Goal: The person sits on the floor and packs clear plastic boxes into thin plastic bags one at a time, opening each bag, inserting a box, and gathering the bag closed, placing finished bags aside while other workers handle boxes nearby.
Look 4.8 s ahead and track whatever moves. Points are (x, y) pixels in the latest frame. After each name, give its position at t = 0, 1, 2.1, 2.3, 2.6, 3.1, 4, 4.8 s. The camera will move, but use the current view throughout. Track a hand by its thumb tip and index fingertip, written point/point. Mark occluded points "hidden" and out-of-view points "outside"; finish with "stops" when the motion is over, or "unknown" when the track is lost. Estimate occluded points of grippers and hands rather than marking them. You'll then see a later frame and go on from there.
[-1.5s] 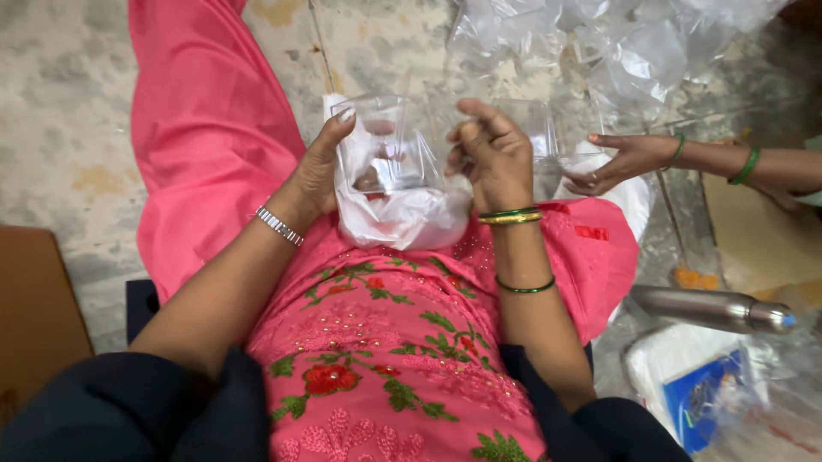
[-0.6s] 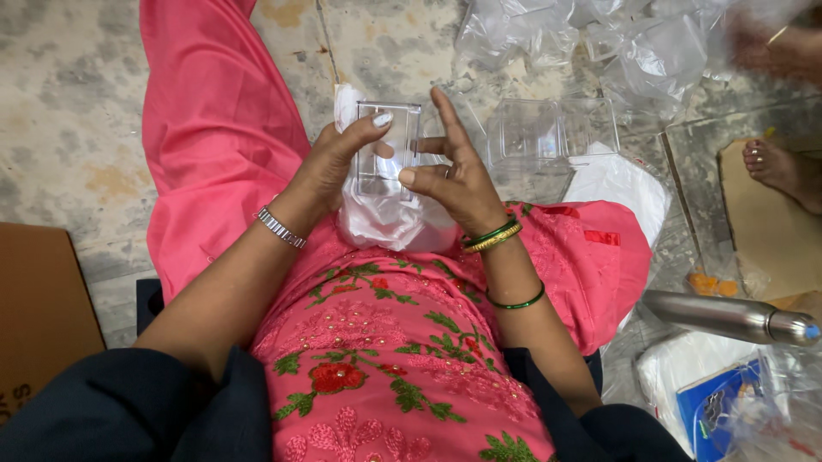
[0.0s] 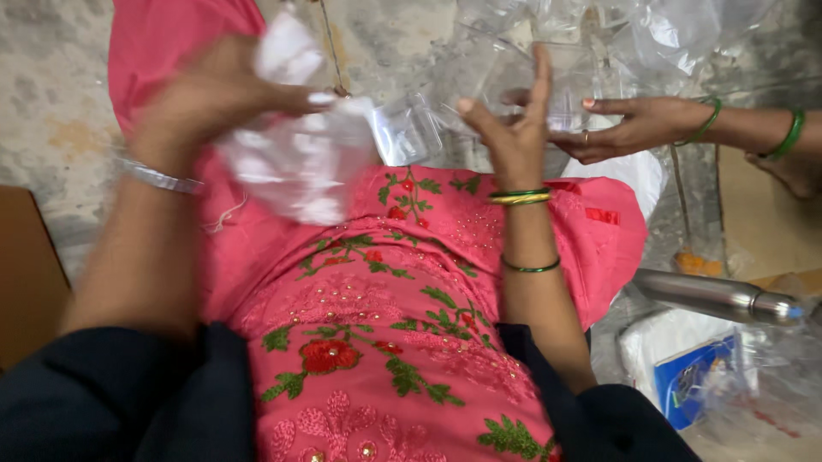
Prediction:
bunch of thin plastic bags: (293, 148) (342, 171) (343, 193) (351, 186) (371, 195) (363, 196) (350, 231) (370, 163)
clear plastic box: (405, 128) (405, 128) (405, 128) (405, 128) (408, 123) (412, 117) (358, 171) (451, 9)
thin clear plastic bag: hidden hidden (400, 126) (416, 112) (429, 126) (411, 125) (330, 176) (451, 7)
left hand: (315, 109)/(292, 108) (385, 85)/(382, 47) (356, 68)/(357, 70) (364, 55)/(379, 83) (377, 121)/(385, 128) (364, 91)/(369, 97) (363, 107)/(374, 109) (315, 33)/(369, 13)
right hand: (462, 106)/(540, 46) (446, 95)/(439, 92) (444, 108)/(435, 108) (464, 99)/(460, 102) (489, 77)/(489, 75) (459, 103)/(453, 112) (388, 130)/(379, 103) (385, 69)/(390, 70)

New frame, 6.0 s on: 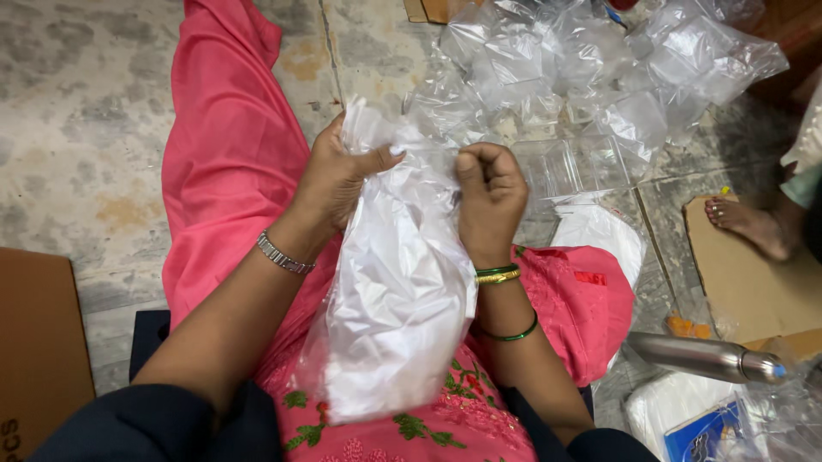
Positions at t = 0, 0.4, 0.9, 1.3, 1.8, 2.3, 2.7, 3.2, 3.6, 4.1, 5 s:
bunch of thin plastic bags: (392, 276) (402, 287) (402, 283) (398, 270) (398, 260) (399, 260) (391, 259) (385, 230) (351, 252) (336, 265) (348, 289)
clear plastic box: (447, 175) (447, 175) (447, 175) (447, 175) (447, 175) (447, 175) (447, 175) (447, 175) (380, 197) (360, 208) (363, 207)
thin clear plastic bag: hidden hidden hidden hidden hidden hidden (408, 199) (390, 203) (371, 216) (358, 223) (360, 214)
left hand: (398, 151)/(390, 119) (401, 160)/(393, 134) (398, 164)/(403, 158) (390, 164)/(388, 157) (387, 159)/(385, 155) (383, 176)/(388, 196) (373, 194)/(365, 183) (367, 189)/(363, 185) (348, 167)/(362, 177) (332, 171)/(357, 156) (341, 150)/(345, 163)
right hand: (464, 155)/(464, 152) (458, 170)/(459, 159) (477, 165)/(468, 183) (469, 167)/(453, 173) (432, 187)/(425, 189) (436, 213)/(441, 236) (440, 188)/(439, 182) (416, 216)/(411, 209) (433, 179)/(427, 172) (403, 218)/(381, 183) (407, 205)/(399, 164)

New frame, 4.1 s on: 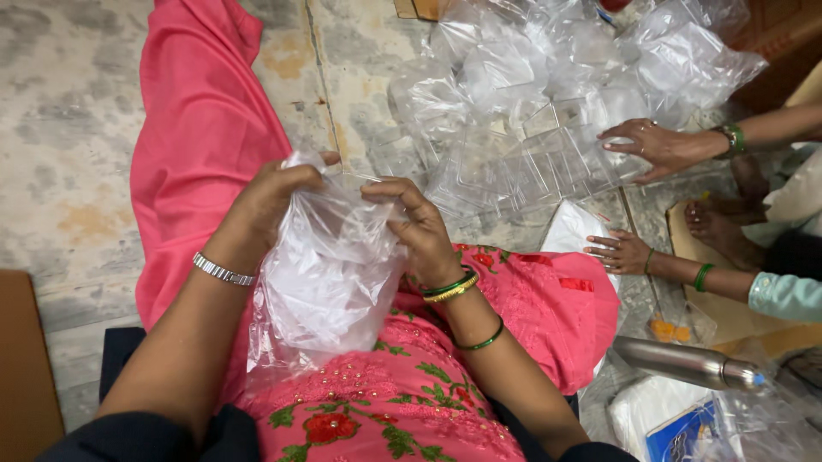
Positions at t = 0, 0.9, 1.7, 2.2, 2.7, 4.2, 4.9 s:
bunch of thin plastic bags: (321, 276) (334, 299) (327, 308) (324, 298) (363, 298) (369, 252) (367, 246)
clear plastic box: (347, 218) (349, 216) (335, 235) (334, 213) (370, 209) (349, 133) (349, 133)
thin clear plastic bag: (344, 231) (346, 221) (331, 237) (329, 216) (367, 210) (372, 165) (414, 197)
left hand: (316, 177)/(342, 159) (325, 154)/(330, 168) (328, 155)/(327, 175) (288, 138)/(291, 172) (316, 150)/(328, 168) (304, 143)/(323, 148) (316, 150)/(314, 158)
right hand: (392, 227)/(368, 190) (395, 212)/(387, 169) (402, 221)/(363, 200) (397, 220)/(385, 180) (424, 195)/(426, 194) (480, 187)/(485, 177) (502, 215)/(500, 224)

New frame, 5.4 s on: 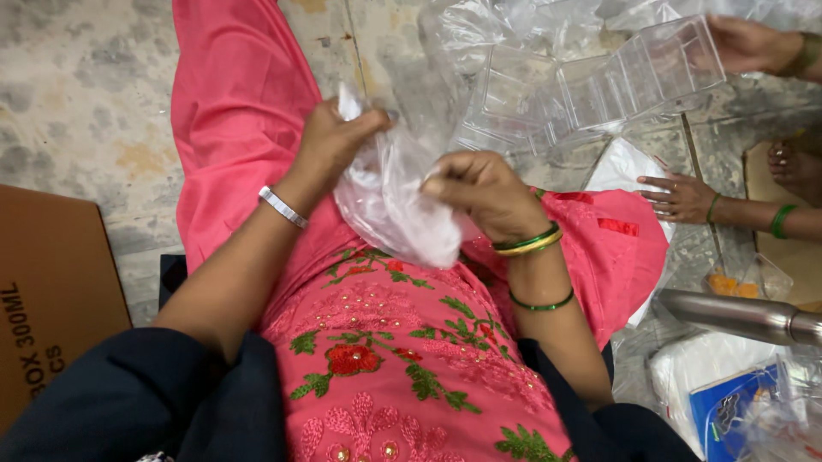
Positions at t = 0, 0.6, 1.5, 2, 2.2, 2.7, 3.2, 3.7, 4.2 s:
bunch of thin plastic bags: (392, 199) (380, 213) (382, 215) (380, 215) (385, 222) (388, 228) (372, 264) (418, 194) (394, 171)
clear plastic box: (424, 83) (418, 121) (411, 168) (393, 159) (393, 158) (415, 188) (397, 198) (474, 10) (473, 14)
thin clear plastic bag: (411, 193) (445, 192) (426, 158) (403, 138) (402, 159) (416, 194) (390, 220) (469, 13) (473, 14)
left hand: (384, 118)/(380, 113) (410, 159)/(404, 155) (356, 148)/(357, 150) (355, 130)/(365, 148) (357, 120)/(366, 130) (379, 158)/(390, 166) (391, 134)/(399, 130) (379, 140)/(377, 119) (360, 126)/(365, 112)
right hand: (434, 184)/(427, 183) (479, 137)/(465, 141) (441, 140)/(442, 135) (437, 149)/(437, 125) (445, 148)/(440, 127) (425, 161)/(403, 136) (419, 174)/(375, 140) outside (418, 106)/(452, 62)

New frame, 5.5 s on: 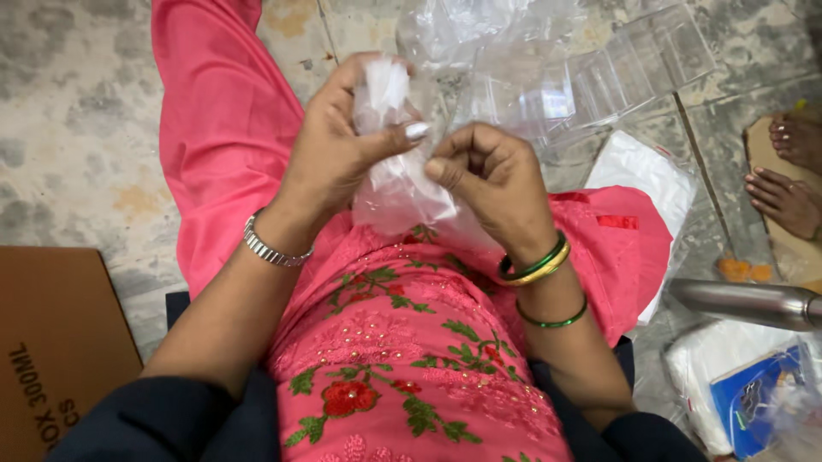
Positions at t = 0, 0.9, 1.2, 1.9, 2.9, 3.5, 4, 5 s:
bunch of thin plastic bags: (401, 173) (368, 168) (396, 170) (377, 181) (409, 208) (421, 245) (467, 206) (398, 274)
clear plastic box: (427, 108) (427, 108) (427, 108) (427, 108) (427, 108) (427, 108) (496, 102) (414, 244)
thin clear plastic bag: hidden (491, 126) (476, 165) (491, 155) (480, 204) (495, 211) (491, 126) (414, 236)
left hand: (411, 135)/(400, 73) (379, 88)/(387, 78) (446, 125)/(437, 102) (401, 66)/(389, 67) (423, 113)/(425, 92) (438, 157)/(446, 152) (471, 102)/(479, 75) (383, 142)/(387, 139)
right hand: (439, 173)/(444, 149) (536, 112)/(523, 132) (499, 124)/(490, 129) (540, 110)/(535, 151) (507, 124)/(507, 113) (539, 139)/(530, 149) (557, 56)/(556, 41) (457, 150)/(435, 152)

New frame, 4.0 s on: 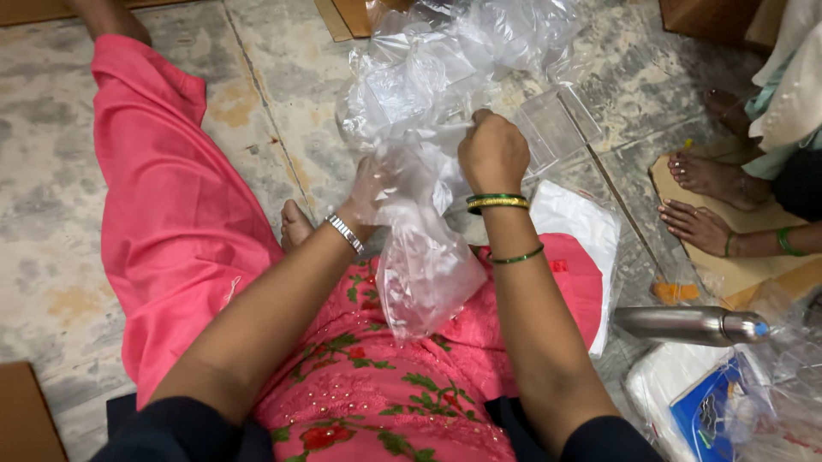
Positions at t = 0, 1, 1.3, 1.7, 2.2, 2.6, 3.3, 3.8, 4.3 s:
bunch of thin plastic bags: (417, 263) (358, 340) (350, 321) (333, 244) (340, 227) (379, 268) (383, 272) (393, 265) (377, 250)
clear plastic box: (430, 167) (367, 309) (370, 283) (335, 155) (330, 150) stops
clear plastic box: hidden (418, 192) (418, 192) (418, 192) (420, 177) (431, 161) (431, 161) (431, 161) (427, 176)
thin clear plastic bag: (424, 193) (362, 304) (365, 291) (315, 153) stops
thin clear plastic bag: hidden hidden hidden hidden hidden hidden (398, 239) (439, 204) (410, 213)
left hand: (407, 170)/(412, 146) (329, 214)/(334, 209) (354, 279)/(359, 264) (314, 145)/(321, 163) (306, 169)/(305, 147) (357, 191)/(380, 157) (361, 199)/(349, 201) (359, 173)/(381, 182) (398, 151)/(391, 154)
right hand: (475, 126)/(472, 114) (396, 216)/(376, 221) (404, 199)/(394, 204) (413, 196)/(438, 149) (422, 193)/(421, 167) (389, 204)/(392, 201) (422, 208)/(417, 212) (535, 177)/(515, 207) (463, 174)/(465, 163)

